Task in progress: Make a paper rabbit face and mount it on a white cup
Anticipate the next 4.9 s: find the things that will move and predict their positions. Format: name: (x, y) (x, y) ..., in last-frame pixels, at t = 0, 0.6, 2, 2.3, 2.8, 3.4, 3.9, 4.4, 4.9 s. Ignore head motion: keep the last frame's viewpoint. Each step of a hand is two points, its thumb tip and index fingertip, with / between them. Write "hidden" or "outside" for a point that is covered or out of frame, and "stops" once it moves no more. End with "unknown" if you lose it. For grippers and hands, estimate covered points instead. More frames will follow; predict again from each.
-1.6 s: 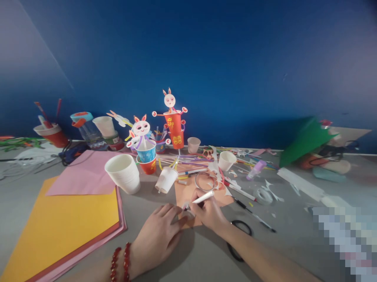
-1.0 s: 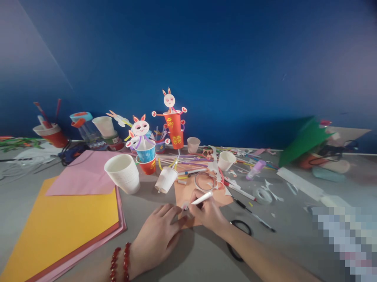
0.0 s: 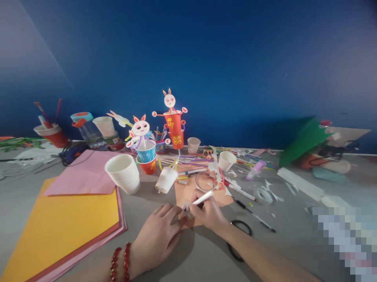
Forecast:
left hand: (178, 230)/(189, 222) (178, 230)/(190, 221) (183, 225)/(195, 215) stops

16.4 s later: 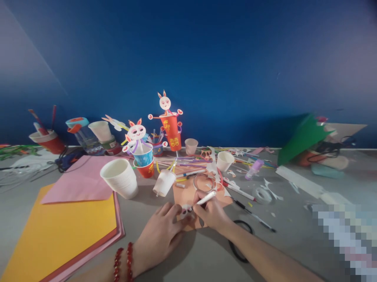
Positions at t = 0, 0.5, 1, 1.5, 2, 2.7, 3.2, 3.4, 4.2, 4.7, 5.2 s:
white marker pen: (205, 198) (206, 198) (207, 198) (206, 197) (206, 198) (207, 198) (207, 198) (206, 199) (210, 199) (211, 198) (261, 189)
left hand: (182, 229)/(195, 220) (182, 230)/(194, 219) (181, 229)/(195, 218) (181, 230)/(195, 218) (181, 230)/(195, 219) (181, 230)/(194, 219) (181, 230)/(194, 219) (181, 230)/(195, 218) (180, 230)/(195, 217) (179, 231)/(192, 222) (178, 228)/(185, 225)
right hand: (196, 207)/(198, 209) (196, 206)/(199, 209) (196, 205)/(200, 208) (197, 205)/(200, 208) (196, 204)/(200, 208) (196, 204)/(200, 208) (197, 203)/(200, 207) (196, 205)/(199, 208) (198, 194)/(194, 192) (200, 191)/(195, 187) (244, 183)/(239, 179)

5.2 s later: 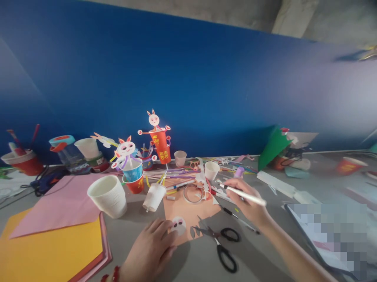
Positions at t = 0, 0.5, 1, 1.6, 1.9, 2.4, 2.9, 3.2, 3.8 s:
white marker pen: (243, 195) (236, 215) (207, 208) (219, 204) (219, 205) (221, 204) hidden hidden hidden
small translucent marker cap: (171, 198) (171, 198) (180, 200) (192, 203) (202, 209) (206, 209) hidden hidden hidden
left hand: (170, 245)/(178, 241) (163, 225)/(167, 229) (167, 209)/(171, 204) (188, 202)/(191, 205) (198, 207)/(197, 213) (201, 204)/(201, 209) (221, 181)/(221, 173) (187, 186)/(191, 187) (166, 222)/(172, 226)
right hand: (228, 190)/(225, 188) (223, 213)/(223, 216) (197, 204)/(196, 208) (209, 200)/(210, 206) (209, 203)/(212, 210) (212, 198)/(214, 207) (195, 217)/(201, 224) (206, 198)/(209, 206) (232, 212)/(232, 214)

